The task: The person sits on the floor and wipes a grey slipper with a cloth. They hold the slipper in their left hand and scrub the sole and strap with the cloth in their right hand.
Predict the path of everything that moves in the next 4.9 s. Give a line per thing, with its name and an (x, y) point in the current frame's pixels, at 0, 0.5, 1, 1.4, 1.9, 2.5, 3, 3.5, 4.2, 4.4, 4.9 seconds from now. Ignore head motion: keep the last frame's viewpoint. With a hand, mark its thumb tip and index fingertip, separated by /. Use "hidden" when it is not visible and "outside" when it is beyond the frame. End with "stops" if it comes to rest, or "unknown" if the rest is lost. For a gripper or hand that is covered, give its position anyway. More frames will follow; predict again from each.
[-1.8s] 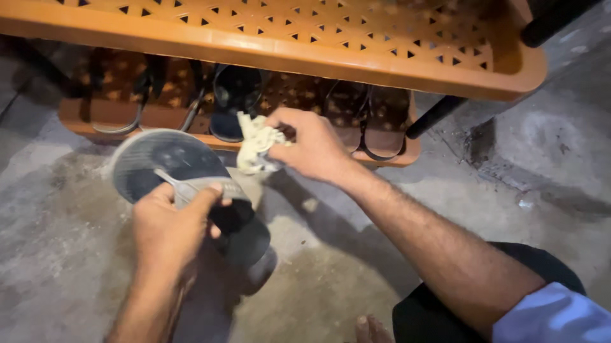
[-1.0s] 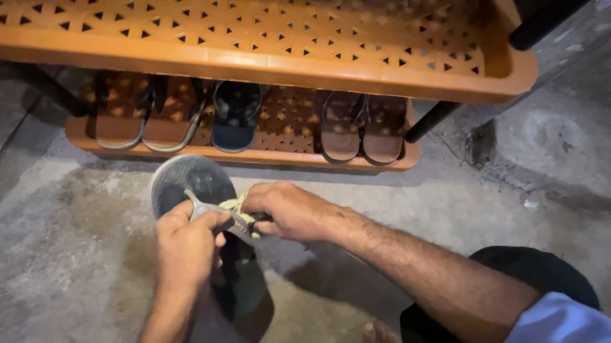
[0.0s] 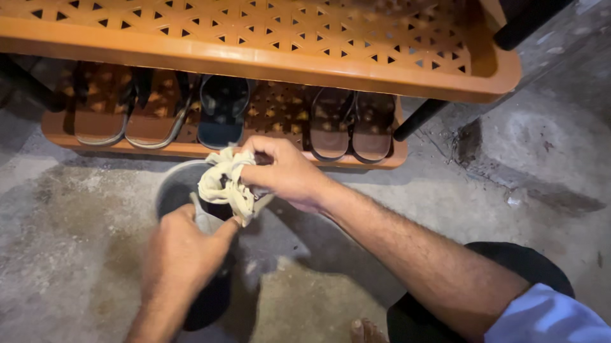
grey flip-flop slipper: (196, 238) (194, 220) (196, 198) (175, 210) (174, 211) (173, 204) (170, 206) (176, 206) (173, 207) (180, 205) (192, 191)
crumpled cream cloth: (227, 181) (244, 207) (253, 182) (245, 170) (221, 159) (200, 172) (234, 142) (229, 147) (248, 146) (249, 142) (223, 151)
left hand: (238, 219)/(209, 220) (245, 226)/(227, 218) (172, 201)/(206, 215) (201, 198)/(207, 199) (208, 195)/(204, 193) (213, 182)/(209, 188) (210, 190)/(212, 191) (214, 192)/(221, 195) (198, 191)/(215, 196) (202, 190)/(220, 195) (212, 188)/(221, 192)
right hand: (238, 175)/(237, 171) (225, 196)/(222, 197) (244, 162)/(241, 169) (228, 164)/(238, 164) (233, 178)/(216, 157) (213, 184)/(194, 166) (242, 144)/(233, 128) (237, 145)/(230, 129) (252, 150)/(257, 137) (254, 141)/(258, 130) (230, 142)/(218, 128)

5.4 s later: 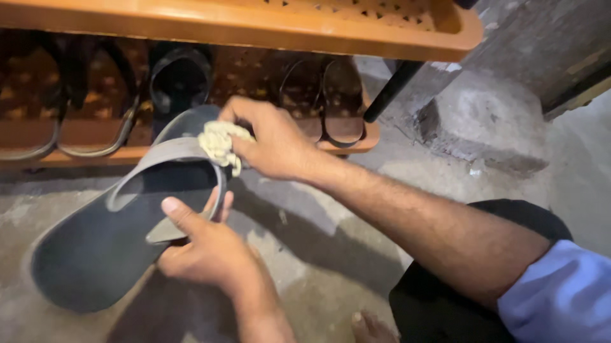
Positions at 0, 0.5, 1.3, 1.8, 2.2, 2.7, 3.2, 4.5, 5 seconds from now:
grey flip-flop slipper: (136, 208) (169, 185) (191, 161) (172, 178) (179, 182) (176, 180) (179, 194) (189, 181) (159, 189)
crumpled cream cloth: (222, 144) (145, 183) (106, 194) (131, 214) (128, 219) (158, 182) (158, 164) (255, 105) (195, 98)
left hand: (166, 194)/(184, 199) (211, 199)/(201, 202) (218, 187)/(214, 180) (211, 190)/(223, 181) (212, 193)/(221, 180) (221, 187)/(221, 184) (209, 191)/(212, 179) (210, 203)/(204, 184) (188, 202)/(163, 187)
right hand: (217, 135)/(211, 122) (174, 190)/(153, 171) (164, 203)/(135, 182) (169, 212)/(144, 190) (169, 219)/(146, 197) (184, 187)/(157, 172) (191, 173)/(169, 154) (262, 110)/(253, 93) (236, 137)/(202, 125)

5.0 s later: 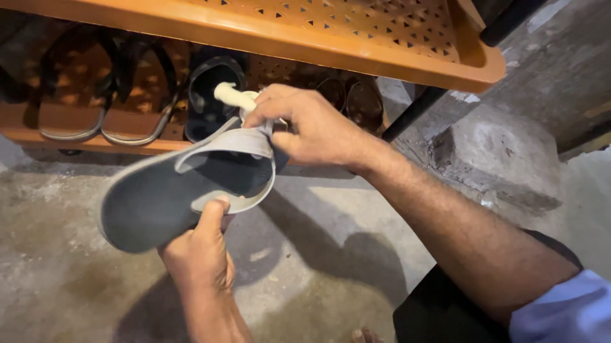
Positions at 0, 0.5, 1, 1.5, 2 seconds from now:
grey flip-flop slipper: (196, 183) (205, 184) (192, 198) (192, 192) (186, 200)
crumpled cream cloth: (244, 103) (219, 148) (214, 166) (215, 159) (247, 140)
left hand: (221, 198)/(198, 182) (206, 176)/(203, 172) (216, 176)/(191, 180) (223, 182)/(203, 182) (217, 187)/(203, 189)
right hand: (276, 142)/(247, 128) (258, 186)/(234, 182) (257, 182)/(227, 178) (242, 172)/(228, 167) (266, 153)/(250, 132)

